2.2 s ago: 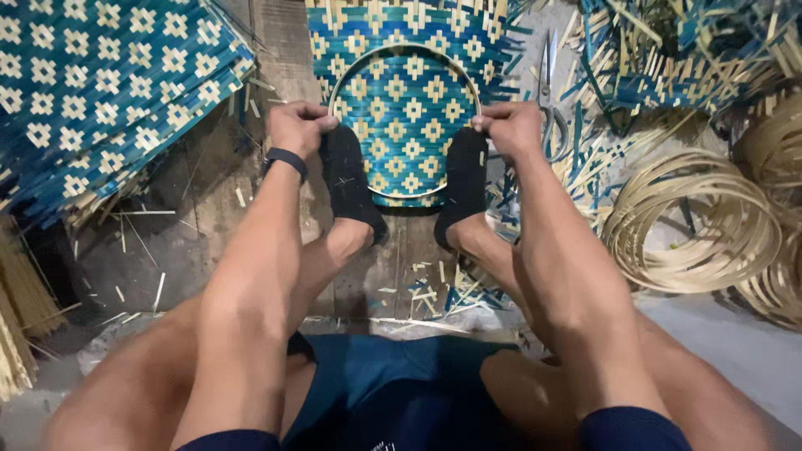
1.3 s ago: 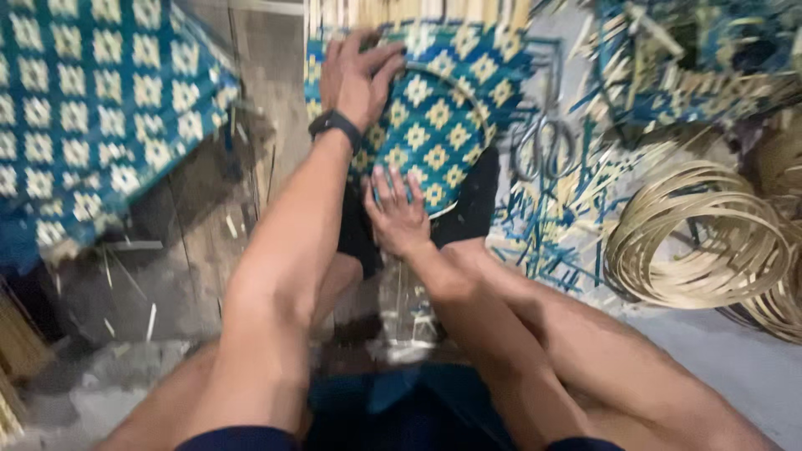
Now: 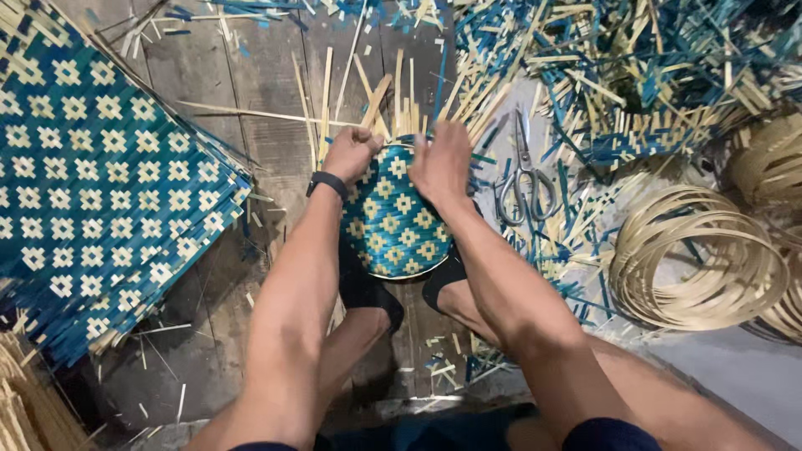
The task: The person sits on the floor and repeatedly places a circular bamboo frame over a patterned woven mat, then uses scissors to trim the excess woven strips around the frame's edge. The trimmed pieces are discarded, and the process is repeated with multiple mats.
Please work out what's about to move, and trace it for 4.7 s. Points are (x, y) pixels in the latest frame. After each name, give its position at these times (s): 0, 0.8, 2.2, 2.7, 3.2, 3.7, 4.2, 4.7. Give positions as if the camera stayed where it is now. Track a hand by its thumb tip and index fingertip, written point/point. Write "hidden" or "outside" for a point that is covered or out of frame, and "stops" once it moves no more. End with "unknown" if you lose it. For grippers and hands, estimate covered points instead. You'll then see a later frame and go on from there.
teal and cream woven mat: (399, 207) (401, 221) (412, 198) (414, 201) (424, 202) (427, 206) (431, 205) (433, 220)
thin bamboo hoop: (401, 209) (404, 221) (411, 213) (419, 204) (430, 208) (434, 211) (437, 210) (437, 232)
round wooden mold with handle blocks: hidden hidden (411, 204) (419, 202) (431, 206) (434, 210) (437, 208) (437, 231)
large metal scissors: (524, 173) (524, 173) hidden (516, 276) (514, 229) (510, 206) (499, 182) hidden
left hand: (376, 137)/(366, 134) (347, 160)/(343, 171) (424, 245)/(415, 176) (451, 219)/(384, 182) (461, 224)/(394, 190) (460, 232)/(402, 187) (454, 244)/(412, 187) (440, 260)/(432, 192)
right hand: (409, 134)/(419, 130) (363, 145)/(379, 127) (518, 226)/(537, 198) (513, 284)/(532, 270) (520, 240)/(539, 238) (515, 215)/(538, 199) (518, 205)/(530, 187) (524, 185)/(528, 175)

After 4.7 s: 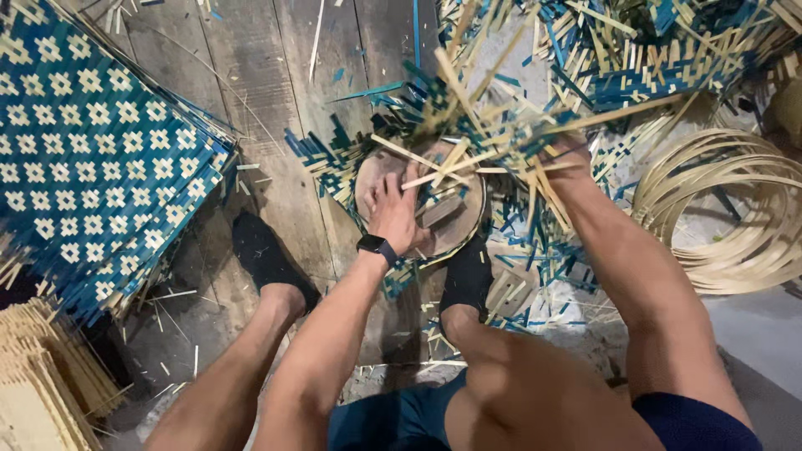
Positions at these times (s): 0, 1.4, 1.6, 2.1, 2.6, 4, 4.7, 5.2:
teal and cream woven mat: (414, 188) (414, 188) (402, 183) (399, 182) (399, 186) hidden hidden hidden
thin bamboo hoop: (420, 200) (419, 198) (401, 191) (399, 187) (401, 192) (394, 201) (388, 197) (401, 208)
round wooden mold with handle blocks: (420, 199) (419, 197) (401, 190) (399, 185) (401, 191) (394, 201) (388, 197) (401, 208)
large metal scissors: hidden hidden hidden hidden hidden (435, 144) (469, 139) (517, 201)
ragged woven mat offcut: (501, 140) (522, 168) (522, 170) (533, 143) (545, 180) (512, 177) (543, 170) (584, 123)
left hand: (426, 229)/(411, 158) (424, 231)/(420, 166) (414, 230)/(415, 161) (421, 225)/(422, 169) (402, 240)/(430, 191) (400, 242)/(424, 203) (412, 228)/(398, 172) (410, 245)/(423, 187)
right hand: (522, 144)/(527, 133) (516, 131)/(516, 123) (518, 139)/(516, 131) (508, 141)/(509, 130) (505, 143)/(510, 127) (466, 149)/(486, 125) (498, 141)/(504, 126) (540, 112)/(545, 112)

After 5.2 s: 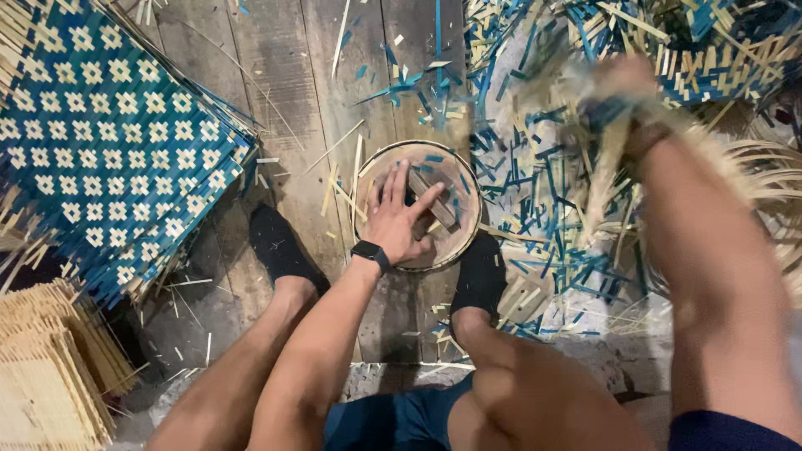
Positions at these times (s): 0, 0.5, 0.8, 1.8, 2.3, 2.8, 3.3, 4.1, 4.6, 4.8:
thin bamboo hoop: (417, 205) (417, 205) (417, 205) (422, 208) (415, 205) (413, 167) (415, 169) (386, 163) hidden hidden
round wooden mold with handle blocks: (417, 205) (417, 205) (417, 205) (422, 208) (415, 205) (414, 167) (424, 168) (557, 205) (448, 190) (410, 172)
large metal scissors: (535, 201) (578, 263) (576, 238) (568, 134) stops
ragged woven mat offcut: (608, 125) (652, 169) (751, 63) hidden hidden hidden hidden hidden hidden hidden
left hand: (425, 241)/(441, 183) (434, 219)/(443, 182) (433, 219)/(444, 184) (435, 143)/(410, 132) (357, 197)/(352, 193) (401, 238)/(395, 238) (388, 232)/(372, 208) (341, 195)/(346, 194) (377, 182)/(386, 180) (323, 182)/(308, 167)
right hand: (563, 112)/(568, 112) (590, 269)/(609, 270) (731, 113)/(783, 106) (472, 187)/(483, 183) (473, 212)/(483, 213) (467, 204)/(473, 208) (477, 185)/(463, 181) (591, 174)/(543, 152) (497, 180)/(462, 171) (460, 192)/(448, 187)

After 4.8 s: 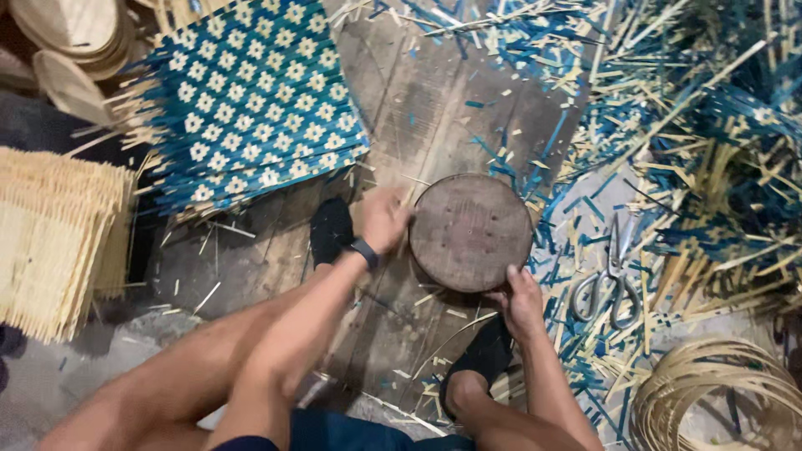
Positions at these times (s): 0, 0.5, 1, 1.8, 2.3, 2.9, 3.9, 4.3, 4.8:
teal and cream woven mat: (257, 103) (265, 88) (460, 194) (478, 206) (496, 197) stops
thin bamboo hoop: hidden hidden hidden hidden hidden (756, 392) outside outside (597, 267)
left hand: (407, 206)/(400, 188) (285, 142)/(281, 127) (426, 274)/(447, 259) (436, 274)/(480, 229) (437, 274)/(478, 225) (454, 250)/(459, 208) (516, 283)/(519, 264) (565, 276)/(571, 276) (478, 152)/(486, 178)
right hand: (516, 269)/(503, 260) (530, 296)/(518, 295) (576, 257)/(542, 245) (531, 246)/(541, 237) (618, 293)/(649, 299) (661, 379)/(670, 386) outside outside outside/(757, 256)

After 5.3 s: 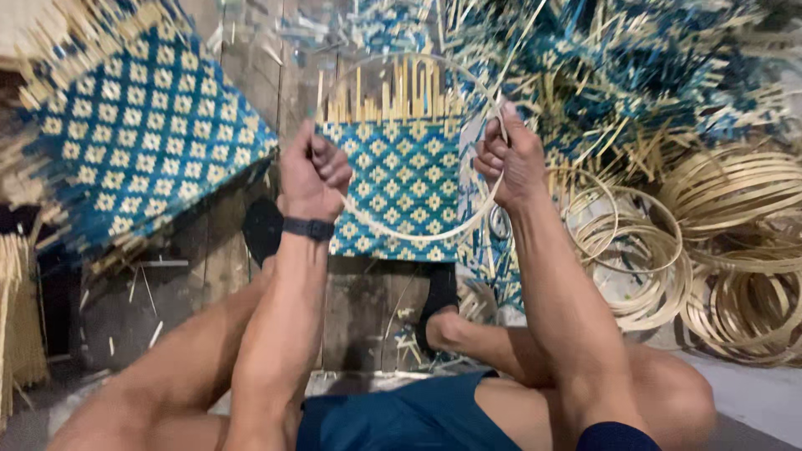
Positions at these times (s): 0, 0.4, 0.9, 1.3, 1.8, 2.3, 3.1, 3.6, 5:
teal and cream woven mat: (391, 185) (391, 185) (391, 185) (391, 185) (391, 185) (391, 185) (375, 175) (375, 178) (374, 196)
thin bamboo hoop: (411, 147) (397, 151) (382, 172) (372, 186) (375, 190) (375, 192) (378, 186) (376, 188) (376, 201)
left hand: (302, 117)/(313, 146) (307, 142)/(315, 155) (312, 169)/(311, 163) (316, 195)/(308, 188) (318, 194)/(311, 189) (319, 197)/(311, 190) (363, 136)/(361, 130) (362, 137)/(361, 131) (367, 135)/(357, 150)
right hand: (515, 104)/(496, 131) (476, 144)/(473, 128) (444, 170)/(446, 158) (430, 182)/(432, 170) (431, 181)/(433, 173) (432, 189)/(433, 183) (347, 253)/(348, 207) (356, 246)/(347, 214) (403, 146)/(404, 165)

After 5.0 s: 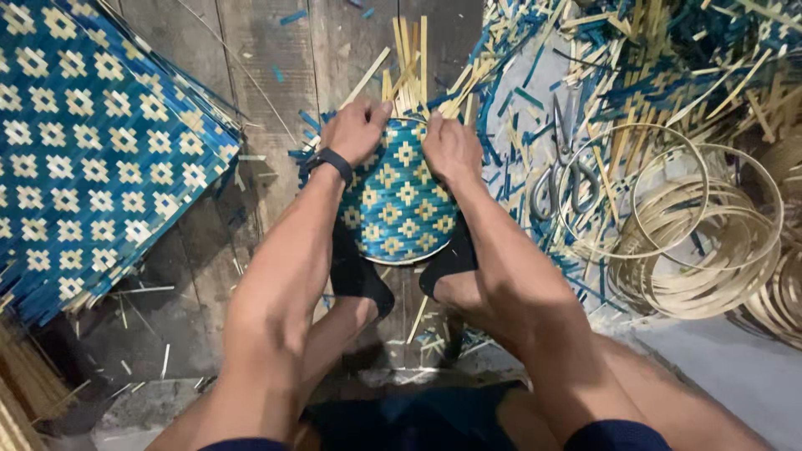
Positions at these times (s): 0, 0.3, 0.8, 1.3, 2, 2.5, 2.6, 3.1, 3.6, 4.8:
round wooden mold with handle blocks: hidden hidden hidden (478, 178) (400, 191) (401, 207) (410, 210) stops
large metal scissors: (561, 165) (561, 165) (561, 165) (561, 165) (556, 171) (561, 217) (565, 229) (497, 212) (503, 201) (489, 165)
teal and cream woven mat: (399, 188) (396, 190) (401, 186) (461, 186) (399, 192) (403, 209) (409, 212) stops
thin bamboo hoop: (401, 192) (398, 192) (404, 191) (465, 196) (400, 195) (401, 209) (410, 212) stops
left hand: (386, 105)/(373, 120) (344, 133)/(338, 149) (356, 141)/(339, 140) (426, 236)/(427, 220) (440, 199)/(366, 177) (428, 246)/(406, 174) (425, 252)/(413, 179) (449, 227)/(421, 175) (441, 242)/(441, 189) (427, 259)/(450, 206)
right hand: (435, 116)/(436, 136) (433, 118)/(433, 140) (482, 128)/(488, 122) (605, 266)/(622, 249) (548, 204)/(575, 191) (541, 236)/(555, 228) (539, 242)/(554, 243) (506, 226)/(525, 222) (515, 202)/(528, 193) (515, 175)/(520, 165)

